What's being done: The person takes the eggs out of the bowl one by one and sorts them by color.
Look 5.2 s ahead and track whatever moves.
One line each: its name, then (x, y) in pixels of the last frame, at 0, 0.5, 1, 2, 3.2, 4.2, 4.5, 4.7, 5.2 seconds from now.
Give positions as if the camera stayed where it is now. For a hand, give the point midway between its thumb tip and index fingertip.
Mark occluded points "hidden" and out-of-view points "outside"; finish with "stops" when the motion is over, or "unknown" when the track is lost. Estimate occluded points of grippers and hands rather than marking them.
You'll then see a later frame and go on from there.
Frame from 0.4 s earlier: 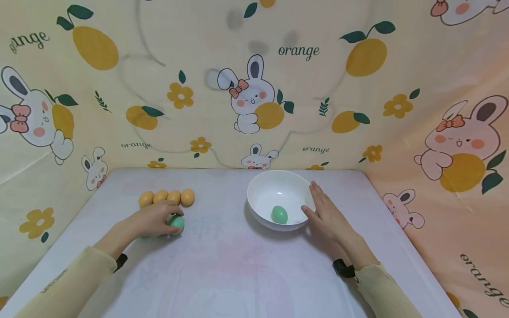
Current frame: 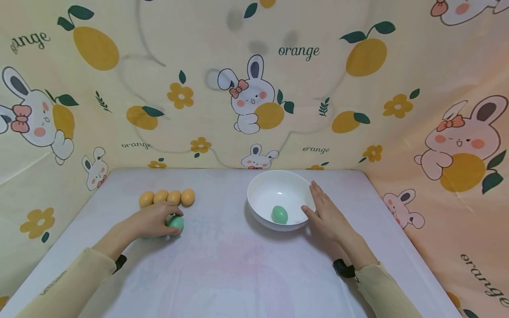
green egg: (280, 215) (280, 215) (280, 215) (280, 215) (280, 215) (287, 212) (287, 211) (288, 210) (287, 203)
left hand: (186, 225) (186, 224) (199, 213) (259, 196) (291, 210) (296, 212) (296, 211) (297, 210) (294, 204)

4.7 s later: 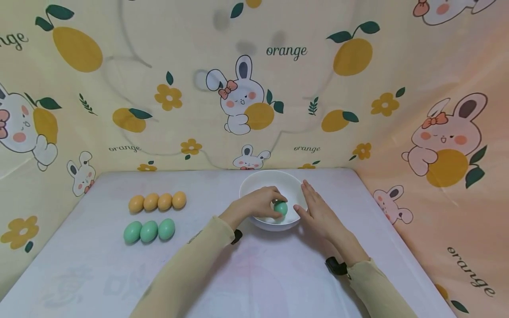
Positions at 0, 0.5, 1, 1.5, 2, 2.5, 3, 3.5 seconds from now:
green egg: (280, 209) (279, 203) (268, 200) (244, 204) (220, 208) (200, 215) (187, 224) (182, 227)
left hand: (289, 209) (286, 204) (274, 202) (252, 205) (229, 209) (208, 216) (195, 223) (190, 227)

